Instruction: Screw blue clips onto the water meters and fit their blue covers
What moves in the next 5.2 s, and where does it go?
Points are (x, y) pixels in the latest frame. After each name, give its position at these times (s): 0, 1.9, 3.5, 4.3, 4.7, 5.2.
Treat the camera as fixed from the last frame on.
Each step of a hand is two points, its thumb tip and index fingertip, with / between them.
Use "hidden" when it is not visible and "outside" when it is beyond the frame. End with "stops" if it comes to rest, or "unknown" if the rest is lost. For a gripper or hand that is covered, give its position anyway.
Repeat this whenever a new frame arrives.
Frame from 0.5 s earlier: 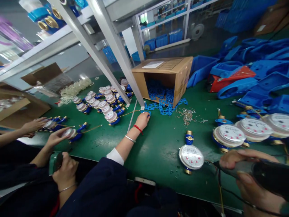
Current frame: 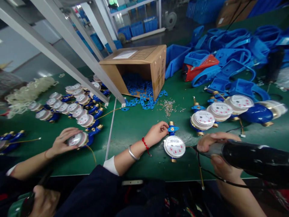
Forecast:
black and grey electric screwdriver: (246, 157) (210, 112) (177, 110) (203, 111) (216, 113) (216, 112)
left hand: (168, 131)/(169, 129) (171, 127)/(173, 121) (174, 132)/(174, 128) (152, 111)/(152, 111) (158, 114)/(159, 115) (168, 124)/(170, 125)
right hand: (210, 155)/(213, 137) (225, 118)/(226, 98) (174, 115)/(173, 100) (217, 117)/(217, 90) (246, 124)/(241, 89) (253, 119)/(240, 89)

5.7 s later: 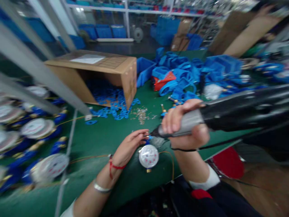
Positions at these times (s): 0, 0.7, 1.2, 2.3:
black and grey electric screwdriver: (217, 116) (165, 116) (154, 114) (150, 106)
left hand: (143, 135)/(148, 132) (157, 168)/(159, 154) stops
right hand: (200, 133)/(185, 110) (153, 126)/(154, 113) (142, 124)/(144, 114) (140, 128)/(135, 117)

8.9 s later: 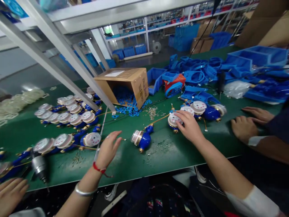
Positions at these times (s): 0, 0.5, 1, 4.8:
blue water meter with white dial: (142, 139) (149, 141) (152, 142) hidden
blue plastic meter cover: (173, 89) (173, 88) (165, 91) hidden
left hand: (120, 139)/(121, 133) (156, 139)/(157, 137) (158, 123)/(159, 119) unknown
right hand: (177, 122)/(175, 116) (169, 92)/(170, 91) (166, 81)/(164, 80) (232, 91)/(236, 89)

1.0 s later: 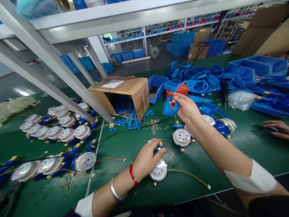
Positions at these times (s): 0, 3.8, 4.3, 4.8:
blue plastic meter cover: (171, 107) hidden (161, 150) (138, 143)
bunch of small clear sealing rings: hidden (236, 104) (245, 108) (172, 138)
right hand: (172, 97)/(170, 95) (237, 102)/(240, 100) (245, 103)/(246, 103) (165, 144)/(165, 144)

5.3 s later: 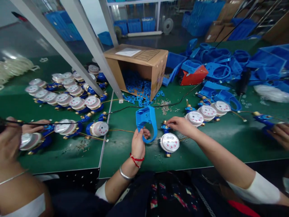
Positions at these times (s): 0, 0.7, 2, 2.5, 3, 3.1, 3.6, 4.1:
blue plastic meter cover: (146, 123) (146, 121) (162, 124) (165, 124) (163, 122) (163, 122) (171, 118) (173, 121)
left hand: (144, 128)/(145, 128) (147, 128)/(147, 129) (161, 121)/(158, 108) (164, 117)/(168, 114) (156, 113)/(155, 111) (155, 115)/(153, 116) (164, 116)/(162, 105) (168, 121)/(163, 107)
right hand: (168, 125)/(166, 125) (184, 136)/(182, 136) (168, 126)/(166, 116) unknown

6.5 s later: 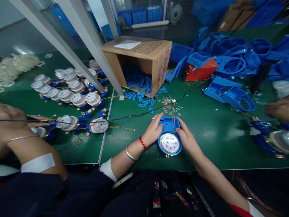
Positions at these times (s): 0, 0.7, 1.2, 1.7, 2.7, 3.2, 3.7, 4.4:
blue water meter with white dial: (170, 143) (169, 142) (163, 141) (207, 127) (231, 116) stops
blue plastic meter cover: (170, 133) (170, 132) (166, 131) (211, 119) (223, 120) stops
blue water meter with white dial: (279, 142) (279, 142) (279, 142) (279, 142) (281, 144) (196, 151) (187, 152) (188, 152)
blue plastic meter cover: (229, 96) (229, 96) (229, 96) (229, 96) (229, 96) (229, 96) (231, 96) (169, 111)
left hand: (162, 124)/(165, 113) (164, 123)/(169, 112) (160, 122)/(161, 112) (167, 127)/(165, 117) (176, 134)/(181, 134) (202, 165)/(209, 146) (197, 166)/(208, 155) (172, 114)/(172, 114)
right hand: (177, 128)/(177, 117) (178, 129)/(179, 119) (174, 132)/(170, 125) (209, 127)/(225, 111) (272, 141)/(281, 134) (194, 154)/(194, 145) (247, 106)/(249, 103) (217, 141)/(212, 138)

